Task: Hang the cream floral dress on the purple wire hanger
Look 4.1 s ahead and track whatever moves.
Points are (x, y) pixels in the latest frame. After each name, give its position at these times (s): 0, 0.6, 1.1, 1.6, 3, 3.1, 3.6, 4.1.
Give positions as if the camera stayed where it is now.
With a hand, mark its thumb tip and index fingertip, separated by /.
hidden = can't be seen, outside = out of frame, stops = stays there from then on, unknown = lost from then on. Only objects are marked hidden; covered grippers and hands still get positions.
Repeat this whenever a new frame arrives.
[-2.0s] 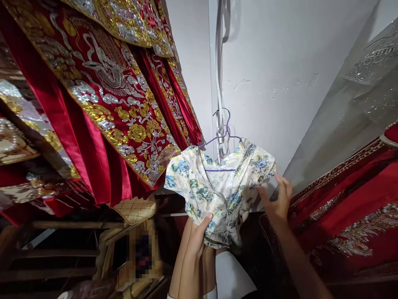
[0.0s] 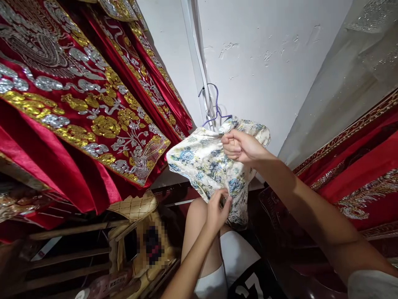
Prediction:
cream floral dress: (218, 168) (228, 165) (226, 164) (225, 164) (235, 210) (241, 204) (221, 182) (222, 179)
purple wire hanger: (215, 123) (215, 123) (215, 123) (215, 123) (215, 123) (215, 123) (211, 131) hidden
left hand: (229, 196)/(229, 195) (213, 142)/(213, 146) (188, 138)/(189, 140) (166, 167)/(172, 163) (217, 188)/(226, 174) (224, 206)/(230, 198) (189, 195)/(191, 199) (178, 177)/(181, 178)
right hand: (223, 138)/(230, 141) (216, 148)/(223, 162) (209, 160)/(217, 170) (224, 195)/(232, 208) (216, 199)/(222, 203) (228, 197)/(238, 198) (229, 138)/(227, 135) unknown

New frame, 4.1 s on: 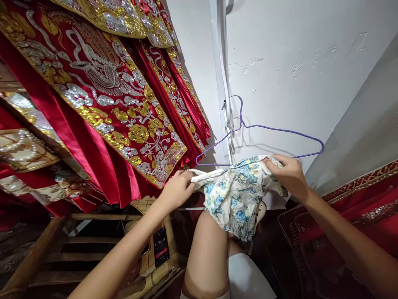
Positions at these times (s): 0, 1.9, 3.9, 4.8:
cream floral dress: (236, 193) (240, 181) (224, 179) (239, 175)
purple wire hanger: hidden (235, 132) (232, 140) (232, 140)
left hand: (192, 183)/(195, 185) (174, 154)/(186, 150) (225, 217)/(225, 210) unknown

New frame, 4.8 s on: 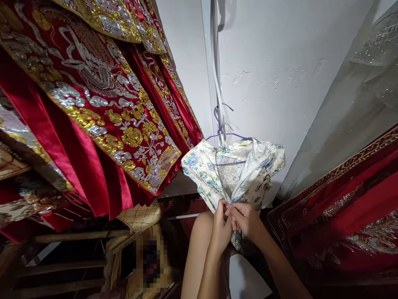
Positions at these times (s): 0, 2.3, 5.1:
cream floral dress: (233, 176) (254, 212) (234, 182)

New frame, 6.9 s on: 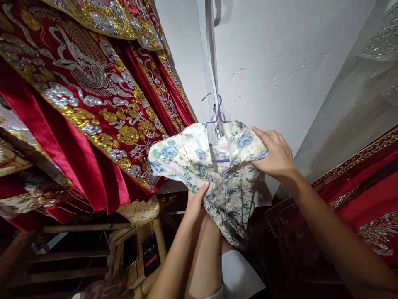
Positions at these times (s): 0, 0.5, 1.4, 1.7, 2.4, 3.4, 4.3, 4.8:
cream floral dress: (215, 170) (221, 181) (222, 176) (224, 174) (226, 177) (226, 181) (247, 226) (244, 248)
purple wire hanger: (219, 133) (223, 141) stops
left hand: (207, 183)/(202, 174) (216, 207)/(211, 196) (222, 215)/(216, 212) (235, 217)/(236, 224) (223, 194)/(224, 189) (169, 176)/(170, 170) (284, 265)/(281, 266) (214, 195)/(233, 191)
right hand: (250, 155)/(253, 129) (230, 210)/(229, 212) (239, 215)/(236, 216) (237, 207)/(232, 211) (232, 146)/(230, 150) (225, 208)/(224, 214) unknown

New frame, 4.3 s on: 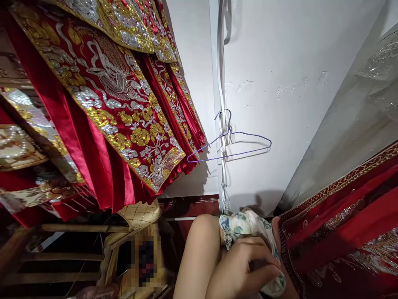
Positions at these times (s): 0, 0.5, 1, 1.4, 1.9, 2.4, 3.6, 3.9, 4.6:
cream floral dress: (250, 233) (248, 254) (243, 229) (231, 206) (230, 205) (229, 205) (247, 194) (245, 191) (252, 177)
purple wire hanger: (229, 145) (229, 145) (229, 145) (228, 149) (244, 151) (245, 154) (225, 140) (230, 142) (236, 129)
left hand: (289, 274)/(285, 276) (218, 198)/(237, 196) (205, 220)/(198, 218) (209, 206)/(205, 210) (190, 194)/(187, 199) (204, 155)/(206, 152) (201, 148)/(205, 144) (188, 164)/(188, 167) (202, 165)/(197, 139)

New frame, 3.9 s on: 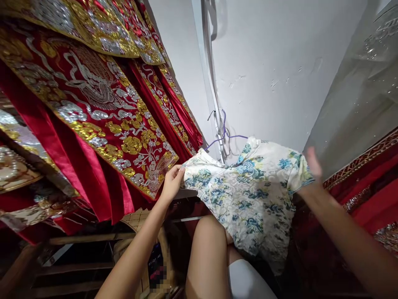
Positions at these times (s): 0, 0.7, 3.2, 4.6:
cream floral dress: (246, 191) (251, 177) (218, 195) (225, 183)
purple wire hanger: (225, 143) (230, 129) (219, 149) (219, 149)
left hand: (186, 168)/(187, 171) (200, 168)/(193, 142) (218, 227)/(219, 211) (240, 218)/(240, 218)
right hand: (307, 140)/(279, 144) (321, 140)/(300, 125) (237, 217)/(246, 230) (225, 159)/(222, 167)

